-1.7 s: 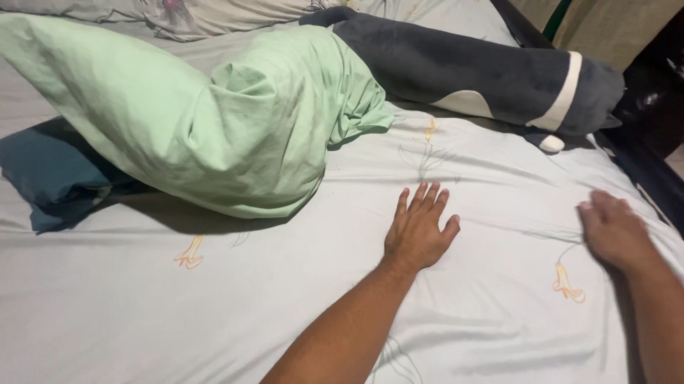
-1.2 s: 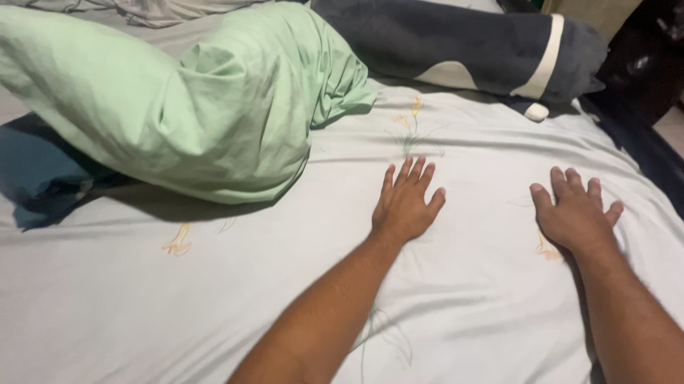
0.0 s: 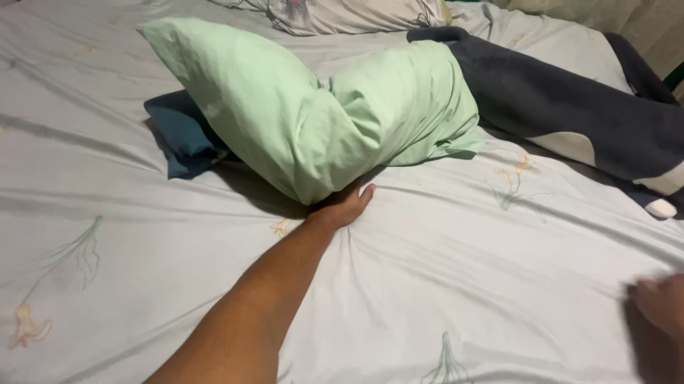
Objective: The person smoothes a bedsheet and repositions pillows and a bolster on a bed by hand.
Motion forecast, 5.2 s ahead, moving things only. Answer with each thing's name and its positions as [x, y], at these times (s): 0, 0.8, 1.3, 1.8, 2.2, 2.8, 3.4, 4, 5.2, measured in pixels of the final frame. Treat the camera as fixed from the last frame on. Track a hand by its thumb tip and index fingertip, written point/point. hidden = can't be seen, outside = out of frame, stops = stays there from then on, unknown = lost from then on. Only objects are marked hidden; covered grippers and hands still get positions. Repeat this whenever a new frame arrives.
white floral bedsheet: [395, 261] [412, 257] [410, 260] [420, 250] [412, 261] [411, 257] [407, 262] [416, 267] [411, 272]
light green pillow: [315, 117] [318, 108] [309, 109] [329, 115] stops
left hand: [371, 190]/[358, 165] [372, 183]/[362, 158] [366, 166]/[355, 151] [394, 176]/[393, 165] [398, 175]/[389, 157] [399, 180]/[387, 161] [399, 181]/[388, 164] [402, 183]/[390, 166] [402, 174]/[386, 156]
right hand: [614, 264]/[637, 247] [568, 233]/[589, 216] [571, 238]/[592, 214] [573, 237]/[592, 213] [570, 236]/[589, 213] [570, 233]/[590, 210] [565, 229]/[588, 210] [587, 224]/[619, 200] [660, 277]/outside

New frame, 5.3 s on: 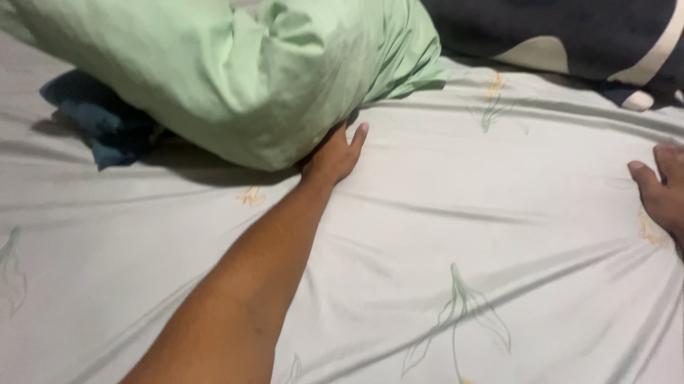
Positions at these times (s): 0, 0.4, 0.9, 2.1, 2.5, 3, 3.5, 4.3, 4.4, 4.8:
white floral bedsheet: [395, 229] [409, 234] [418, 235] [424, 239] [425, 232] [421, 233] [448, 231] [470, 237] stops
left hand: [365, 127]/[343, 110] [418, 164]/[397, 137] [411, 161]/[392, 137] [415, 161]/[395, 136] [415, 160]/[395, 135] [413, 158]/[394, 133] [414, 163]/[393, 138] stops
right hand: [635, 163]/[660, 152] [630, 165]/[656, 157] [616, 153]/[642, 139] outside outside outside outside outside outside outside

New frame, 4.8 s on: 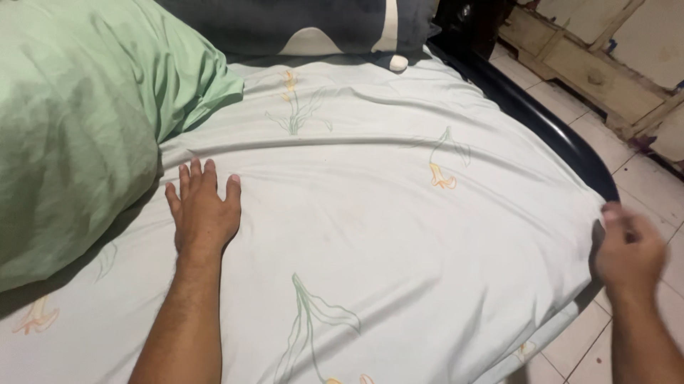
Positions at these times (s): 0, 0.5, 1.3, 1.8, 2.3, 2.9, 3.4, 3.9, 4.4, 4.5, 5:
white floral bedsheet: [326, 229] [325, 238] [327, 238] [333, 221] [340, 220] [337, 234] [335, 228] [338, 220] stops
left hand: [234, 180]/[206, 163] [216, 184]/[187, 168] [266, 157]/[262, 139] [214, 128]/[199, 118] [329, 154]/[306, 134] [323, 154]/[301, 135] [325, 154]/[301, 134] [324, 155]/[301, 134] [321, 153]/[296, 133] stops
right hand: [606, 215]/[605, 207] [491, 183]/[508, 157] [416, 164]/[428, 136] [467, 145]/[480, 122] [469, 146]/[482, 123] [471, 135]/[490, 105] [453, 128]/[458, 110] [380, 162]/[390, 131] [378, 159]/[387, 127] [382, 153]/[389, 126] [405, 67]/[426, 37]

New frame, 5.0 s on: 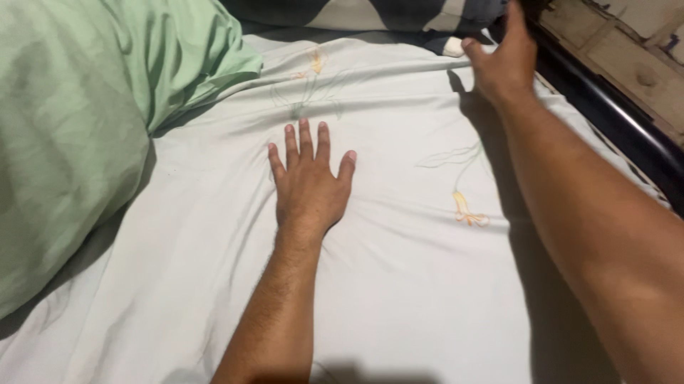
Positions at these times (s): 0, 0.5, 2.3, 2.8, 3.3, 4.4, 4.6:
white floral bedsheet: [358, 235] [358, 235] [358, 235] [358, 235] [353, 244] [362, 240] [370, 246]
dark gray plush bolster: [363, 15] [392, 22] [238, 82] [220, 93] stops
right hand: [464, 46]/[496, 5] [474, 8]/[477, 24] [257, 50]/[259, 52] [314, 94]/[319, 50] [464, 101]/[471, 77] [548, 113]/[567, 97] [580, 132]/[602, 111]

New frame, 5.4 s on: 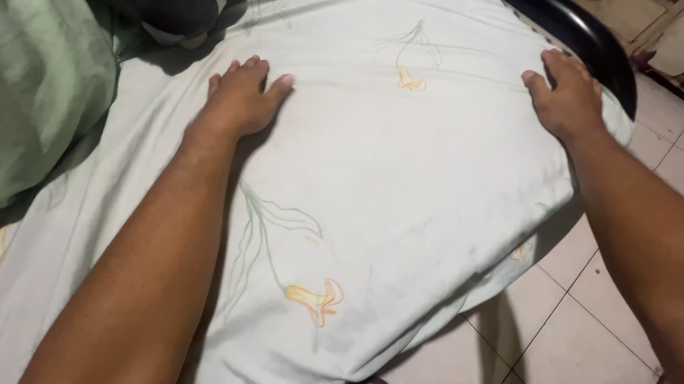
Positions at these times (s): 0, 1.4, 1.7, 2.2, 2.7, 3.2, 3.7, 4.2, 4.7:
white floral bedsheet: [326, 181] [339, 183] [337, 186] [336, 183] [335, 189] [338, 189] [346, 194] [349, 186] [340, 185]
left hand: [291, 80]/[273, 68] [332, 127]/[327, 88] [331, 125]/[327, 87] [327, 123]/[323, 84] [328, 122]/[323, 84] [328, 120]/[322, 82] [333, 123]/[326, 85] [335, 122]/[328, 85] [331, 119]/[322, 82]
right hand: [526, 75]/[545, 52] [604, 186]/[600, 192] [626, 164]/[630, 157] [661, 162]/[662, 153] [632, 118]/[638, 121] [622, 124]/[641, 139] [631, 123]/[640, 129] [600, 111]/[609, 109] [587, 78]/[608, 51]

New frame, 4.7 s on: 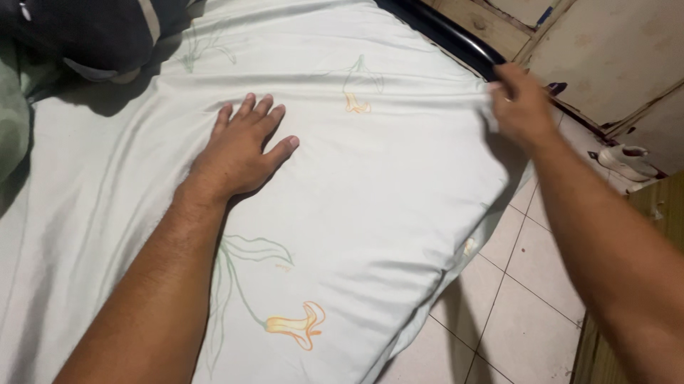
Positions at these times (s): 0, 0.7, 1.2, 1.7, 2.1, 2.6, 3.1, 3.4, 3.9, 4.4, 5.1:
white floral bedsheet: [305, 203] [293, 205] [284, 199] [287, 197] [283, 204] [282, 196] [285, 184] [286, 187] [278, 182] [268, 192] [252, 194]
left hand: [294, 142]/[280, 109] [253, 133]/[235, 108] [221, 117]/[196, 100] [220, 120]/[185, 96] [186, 110]/[152, 98] [137, 92]/[103, 96] [190, 102]/[170, 84] [141, 95]/[109, 91] [144, 90]/[106, 90] [170, 105]/[148, 84] [202, 133]/[167, 106]
right hand: [494, 93]/[504, 72] [460, 117]/[485, 99] [460, 119]/[485, 104] [434, 98]/[453, 63] [373, 110]/[387, 83] [376, 110]/[389, 83] [382, 108]/[395, 81] [384, 108]/[397, 82] [381, 108]/[394, 79] [377, 111]/[392, 82] [303, 95]/[319, 65]

